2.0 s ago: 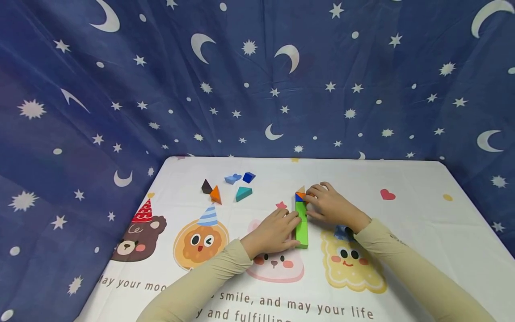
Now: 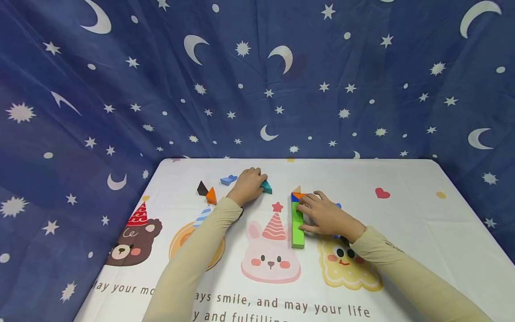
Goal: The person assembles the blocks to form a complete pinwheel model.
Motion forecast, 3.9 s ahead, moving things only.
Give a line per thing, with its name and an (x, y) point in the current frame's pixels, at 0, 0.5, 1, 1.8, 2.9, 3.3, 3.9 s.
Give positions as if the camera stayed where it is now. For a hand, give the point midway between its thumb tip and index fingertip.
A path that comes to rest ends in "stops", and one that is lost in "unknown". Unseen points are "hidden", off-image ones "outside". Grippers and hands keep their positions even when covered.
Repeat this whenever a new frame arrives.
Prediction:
teal triangular block: (266, 187) (284, 182) (285, 182) (294, 185) stops
left hand: (264, 183) (283, 178) (280, 174) (292, 180) (292, 182) (264, 175) (243, 176)

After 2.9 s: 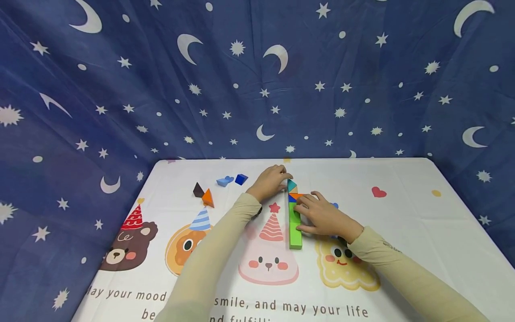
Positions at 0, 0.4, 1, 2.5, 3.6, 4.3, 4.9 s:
small dark blue triangular block: (241, 179) (241, 179) (241, 178) (254, 179) (267, 189) (280, 191) (285, 191)
left hand: (289, 182) (260, 175) (239, 176) (252, 179) (262, 189) (275, 192) (279, 193)

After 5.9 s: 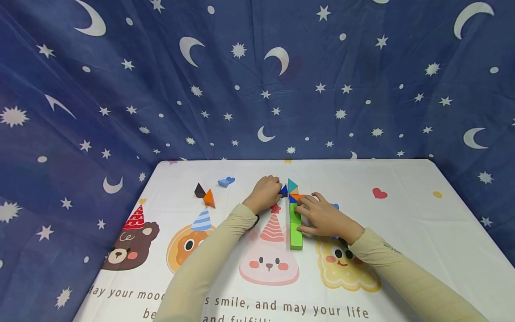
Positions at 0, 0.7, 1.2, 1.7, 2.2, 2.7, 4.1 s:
left hand: (279, 193) (282, 188) (283, 187) (284, 187) (284, 188) (272, 187) (210, 197)

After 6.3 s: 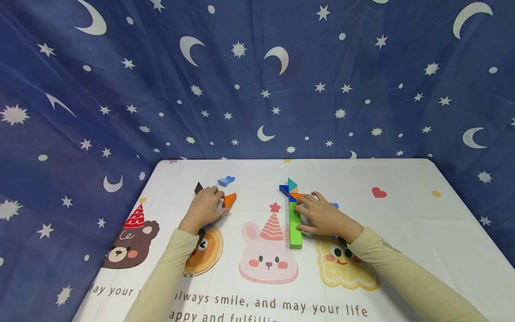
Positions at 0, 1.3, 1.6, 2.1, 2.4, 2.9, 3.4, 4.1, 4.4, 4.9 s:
orange triangular block: (230, 199) (274, 196) (278, 193) stops
left hand: (225, 205) (272, 195) (273, 192) (275, 190) (277, 190) (278, 190) (269, 191) (220, 182) stops

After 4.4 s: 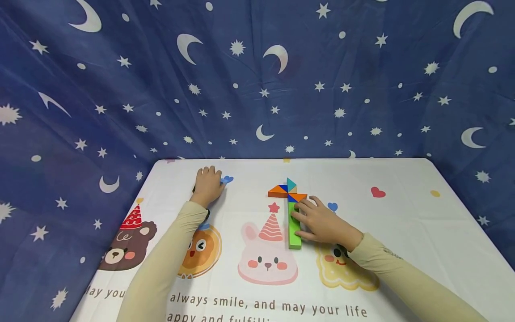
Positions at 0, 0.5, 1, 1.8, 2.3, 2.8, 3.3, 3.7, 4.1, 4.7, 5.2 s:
small light blue triangular block: (223, 182) (226, 181) (239, 193) (246, 200) (246, 201) (241, 204) (247, 205) (268, 202) (276, 201) (282, 200) (283, 199)
left hand: (220, 180) (222, 181) (236, 192) (236, 201) (243, 195) (237, 203) (244, 204) (265, 201) (272, 199) (275, 199) (275, 196)

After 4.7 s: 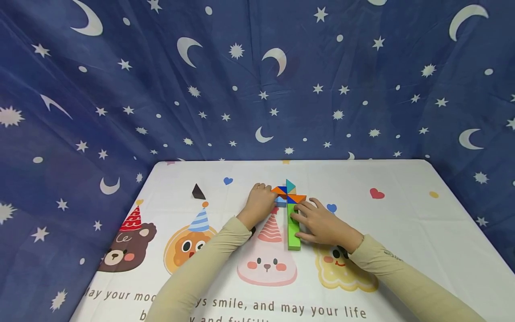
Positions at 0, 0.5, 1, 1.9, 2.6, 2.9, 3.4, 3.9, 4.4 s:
dark brown triangular block: (198, 192) (198, 192) (198, 192) (200, 193) (216, 202) (221, 205) (236, 210) (265, 213) (278, 210)
left hand: (275, 201) (274, 198) (273, 198) (201, 192) (214, 200) (220, 199) (233, 205) (260, 210) (274, 209)

